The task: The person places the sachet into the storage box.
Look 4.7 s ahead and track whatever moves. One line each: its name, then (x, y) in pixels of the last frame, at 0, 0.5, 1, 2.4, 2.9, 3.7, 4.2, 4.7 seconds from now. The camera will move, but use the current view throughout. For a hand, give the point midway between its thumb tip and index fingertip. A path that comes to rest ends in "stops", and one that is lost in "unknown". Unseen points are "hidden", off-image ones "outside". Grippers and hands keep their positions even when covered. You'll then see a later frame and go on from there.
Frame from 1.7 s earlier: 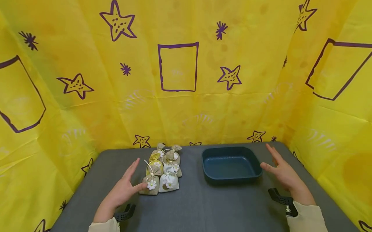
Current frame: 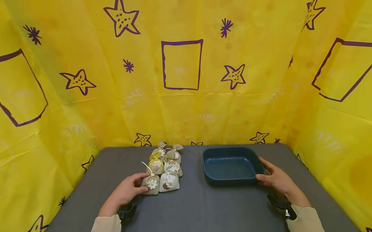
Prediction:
beige sachet with white flower: (152, 184) (151, 184) (143, 175) (202, 150) (223, 153) (232, 158) (235, 157) (245, 157)
left hand: (146, 184) (145, 185) (137, 175) (198, 150) (220, 153) (229, 159) (231, 158) (241, 160)

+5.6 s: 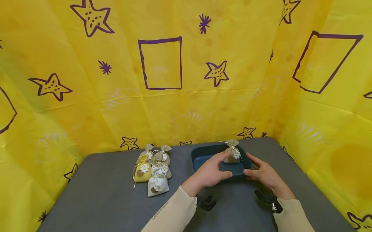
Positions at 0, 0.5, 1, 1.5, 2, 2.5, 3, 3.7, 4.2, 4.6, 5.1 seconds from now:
left hand: (231, 163) (197, 182) (151, 177) (140, 176) (146, 179) (149, 181) (153, 186) stops

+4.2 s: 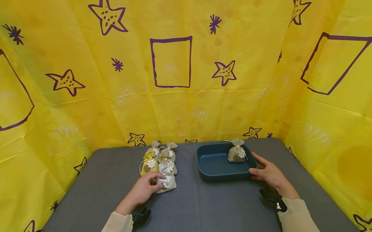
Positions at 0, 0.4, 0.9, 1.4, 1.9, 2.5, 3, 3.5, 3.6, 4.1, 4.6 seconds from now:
white sachet with white flower: (166, 181) (166, 182) (166, 182) (167, 178) (169, 176) (182, 166) (199, 155) (210, 152) (214, 152) (220, 151) (223, 155)
left hand: (161, 184) (160, 185) (161, 183) (162, 179) (164, 178) (177, 169) (195, 157) (207, 154) (210, 154) (217, 154) (220, 157)

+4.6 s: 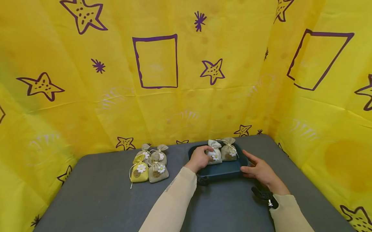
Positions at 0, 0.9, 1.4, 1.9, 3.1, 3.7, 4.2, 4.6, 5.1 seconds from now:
left hand: (211, 156) (212, 153) (212, 153) (198, 162) (127, 167) (128, 168) (135, 171) stops

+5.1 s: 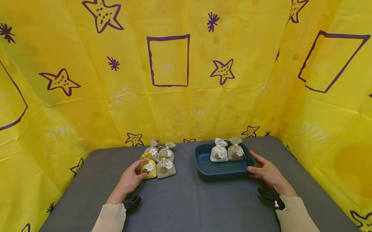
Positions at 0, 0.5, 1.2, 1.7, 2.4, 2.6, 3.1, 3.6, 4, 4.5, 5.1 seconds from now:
yellow sachet with white flower: (149, 168) (148, 169) (148, 171) (143, 169) (142, 162) (144, 161) (149, 161) (155, 163) (167, 161) (188, 151) (203, 150)
left hand: (144, 169) (146, 172) (146, 173) (141, 168) (139, 161) (140, 160) (145, 161) (152, 162) (163, 160) (185, 150) (201, 149)

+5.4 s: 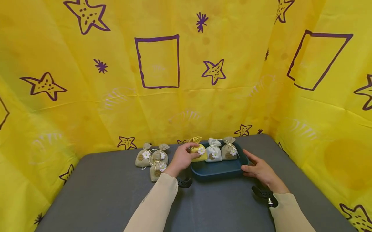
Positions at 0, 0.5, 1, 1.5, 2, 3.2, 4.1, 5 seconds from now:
beige sachet with white flower: (158, 169) (158, 169) (158, 169) (158, 169) (158, 169) (158, 169) (158, 169) (161, 178)
left hand: (198, 152) (196, 153) (197, 153) (191, 154) (168, 156) (151, 166) (156, 172) (158, 175)

